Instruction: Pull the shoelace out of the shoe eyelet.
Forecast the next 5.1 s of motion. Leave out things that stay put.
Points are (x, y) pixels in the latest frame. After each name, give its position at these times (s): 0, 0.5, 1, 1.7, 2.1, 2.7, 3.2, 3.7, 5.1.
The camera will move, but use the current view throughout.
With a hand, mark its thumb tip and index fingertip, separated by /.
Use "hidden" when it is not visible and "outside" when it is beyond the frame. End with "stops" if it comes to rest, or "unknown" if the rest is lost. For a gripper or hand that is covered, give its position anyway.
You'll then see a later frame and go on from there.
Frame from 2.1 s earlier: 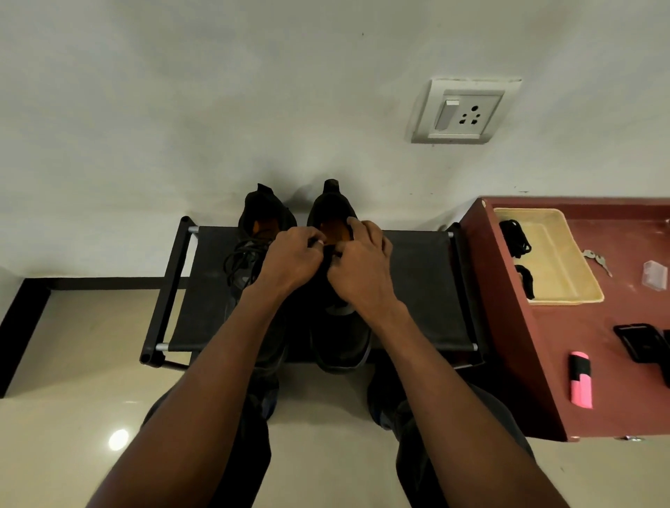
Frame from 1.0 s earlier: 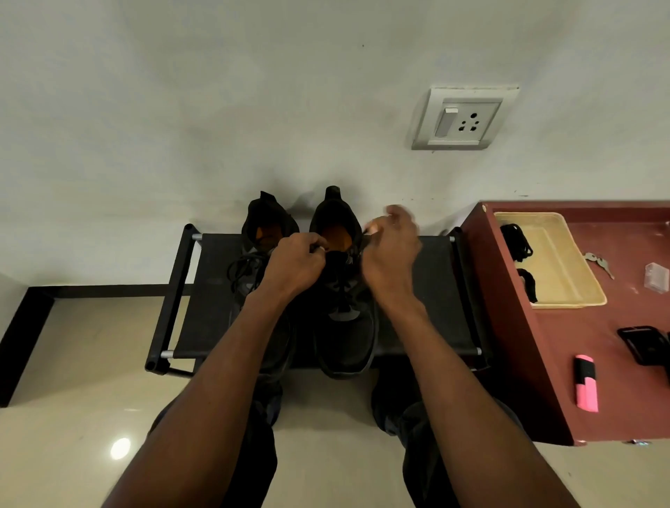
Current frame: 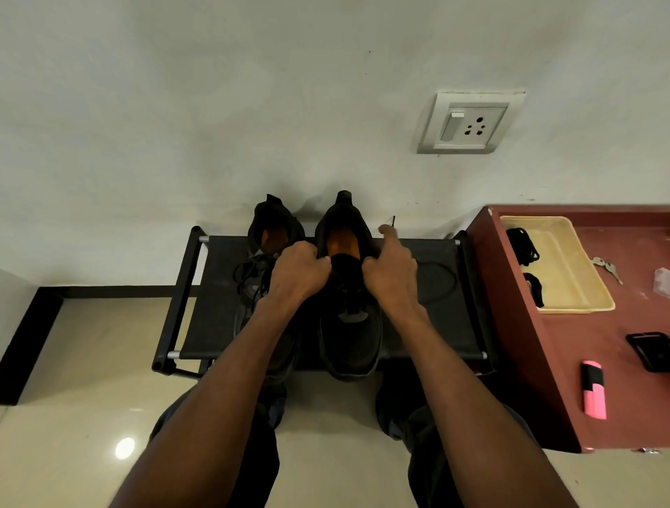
black shoelace: (429, 268) (414, 264) (405, 270) (408, 273) (408, 273) (414, 265) (402, 273) (384, 261) (357, 283)
left hand: (325, 258)/(313, 268) (329, 251)/(315, 272) (330, 252)/(320, 271) (327, 250)/(320, 270) (330, 253)/(323, 273) (327, 253)/(321, 271) (329, 252)/(321, 269) (330, 252)/(322, 269) (325, 266)/(319, 246)
right hand: (375, 259)/(382, 230) (357, 261)/(355, 240) (387, 276)/(374, 276) (384, 257)/(374, 260) (370, 273)/(359, 254) (464, 253)/(464, 237) (380, 260)/(371, 262) (383, 261)/(367, 232) (386, 264)/(370, 245)

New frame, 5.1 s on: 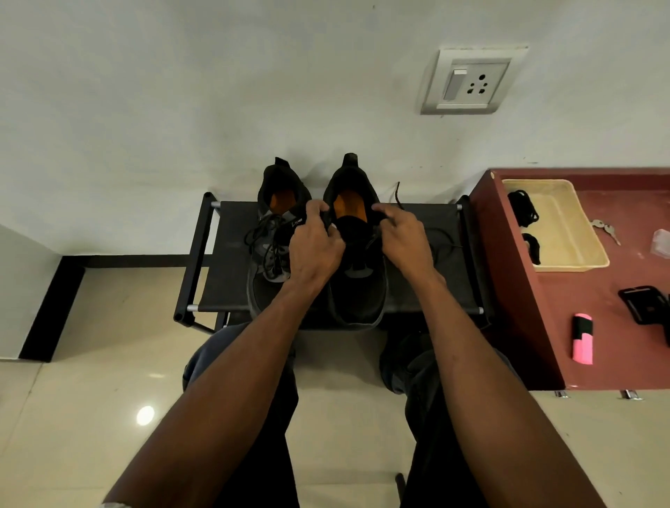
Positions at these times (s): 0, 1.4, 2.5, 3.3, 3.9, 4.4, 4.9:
black shoelace: (361, 239) (336, 226) (349, 233) (308, 221) (338, 239) (342, 240) (338, 232)
left hand: (331, 225)/(325, 207) (301, 196)/(304, 197) (341, 208)/(336, 186) (252, 194)/(218, 178) (325, 225)/(318, 237) (338, 224)/(332, 205) (335, 224)/(338, 227)
right hand: (389, 223)/(374, 206) (377, 220)/(367, 217) (376, 220)/(367, 214) (376, 221)/(365, 219) (385, 229)/(373, 221) (371, 222)/(367, 215) (378, 222)/(371, 216)

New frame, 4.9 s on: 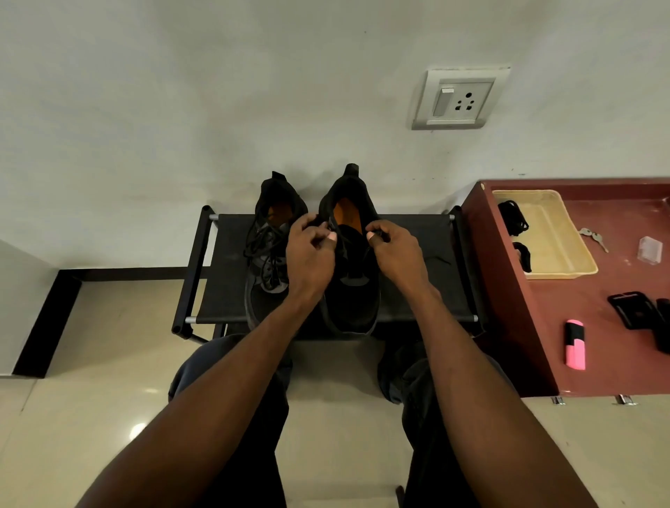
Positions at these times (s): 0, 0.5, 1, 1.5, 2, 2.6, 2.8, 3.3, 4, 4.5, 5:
black shoelace: (333, 243) (351, 253) (314, 233) (349, 248) (318, 245) (311, 236) (313, 244) (343, 261) (349, 254) (342, 255) (384, 232)
left hand: (331, 236)/(333, 238) (357, 257)/(356, 250) (280, 203)/(278, 203) (351, 245)/(351, 247) (291, 205)/(273, 181) (270, 197)/(272, 197) (287, 202)/(261, 185) (317, 233)/(301, 208) (324, 231)/(317, 236) stops
right hand: (372, 233)/(365, 227) (366, 233)/(361, 227) (367, 233)/(361, 227) (367, 234)/(361, 227) (367, 234)/(361, 229) (369, 234)/(362, 228) (360, 234)/(360, 229) (377, 241)/(368, 233) (366, 237)/(357, 237) (344, 260)/(336, 254) (412, 219)/(412, 203)

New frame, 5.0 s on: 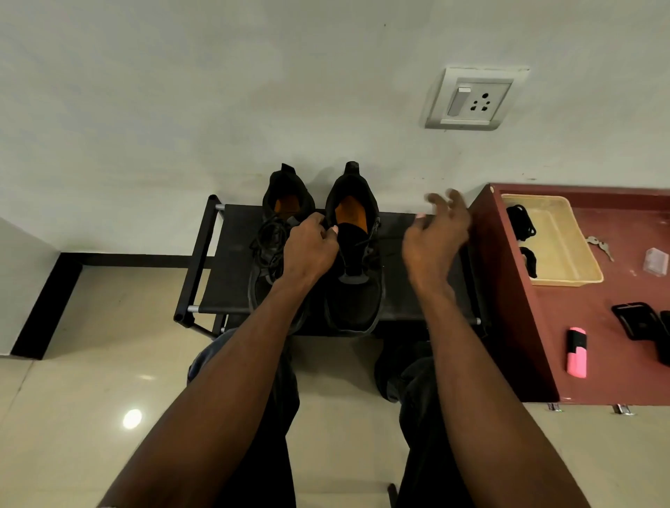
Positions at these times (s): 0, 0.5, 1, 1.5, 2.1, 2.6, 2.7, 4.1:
black shoelace: (393, 230) (393, 220) (401, 260) (406, 251) (401, 264) (402, 258) (402, 258) (410, 249)
left hand: (334, 224)/(327, 226) (332, 225)/(327, 231) (331, 225)/(328, 230) (335, 224)/(326, 225) (327, 236)/(319, 243) (334, 230)/(322, 247) (333, 230)/(324, 247) (336, 230)/(327, 245)
right hand: (422, 219)/(423, 202) (417, 217)/(410, 209) (351, 257)/(344, 244) (428, 219)/(470, 203) (388, 238)/(394, 223) (350, 261)/(344, 257) (348, 258)/(346, 256) (435, 217)/(434, 207)

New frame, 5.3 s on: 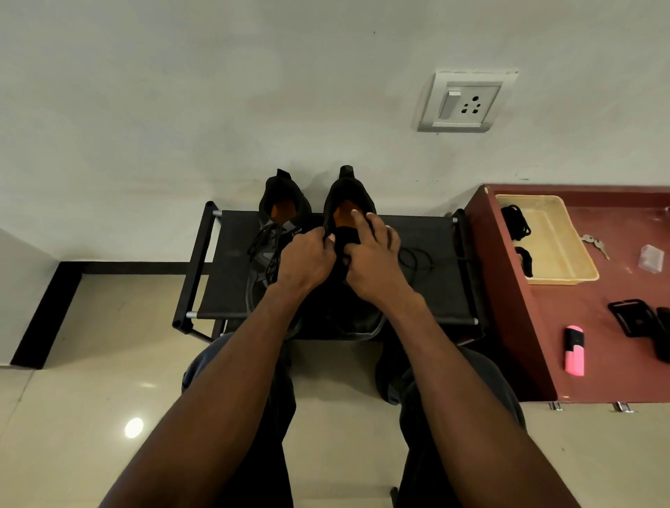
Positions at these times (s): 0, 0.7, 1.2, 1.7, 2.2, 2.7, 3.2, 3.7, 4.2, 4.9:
black shoelace: (406, 260) (420, 238) (433, 253) (357, 258) (329, 254) (354, 258) (341, 256) (318, 238) (357, 264) (333, 258)
left hand: (330, 233)/(323, 247) (329, 233)/(324, 248) (339, 237)/(330, 251) (367, 262)/(367, 254) (321, 243)/(324, 239) (359, 256)/(361, 256) (337, 232)/(334, 208) (282, 199)/(283, 202) (360, 261)/(360, 260) (312, 217)/(310, 203)
right hand: (352, 264)/(345, 259) (459, 220)/(470, 214) (388, 239)/(394, 227) (379, 238)/(368, 235) (377, 238)/(368, 235) (374, 238)/(366, 234) (376, 237)/(367, 235) (377, 238)/(368, 236) (375, 238)/(367, 234) (371, 239)/(363, 237)

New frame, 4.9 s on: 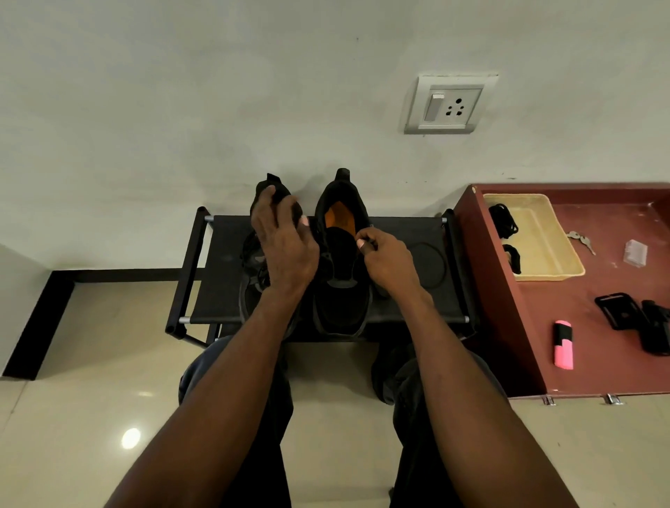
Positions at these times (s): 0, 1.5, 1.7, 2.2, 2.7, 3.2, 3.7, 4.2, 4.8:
black shoelace: (325, 260) (415, 264) (402, 267) (406, 267) (405, 266) (403, 268) (396, 262) (409, 264) (405, 266)
left hand: (303, 220)/(301, 206) (327, 241)/(316, 255) (323, 239)/(312, 260) (321, 247)/(314, 261) (320, 243)/(313, 259) (324, 243)/(318, 259) (318, 241)/(313, 257) stops
right hand: (362, 240)/(355, 239) (358, 258)/(357, 238) (337, 278)/(330, 269) (364, 264)/(358, 253) (351, 262)/(346, 261) (343, 276)/(336, 267) (431, 227)/(433, 213) (360, 248)/(352, 248) (336, 275)/(327, 262)

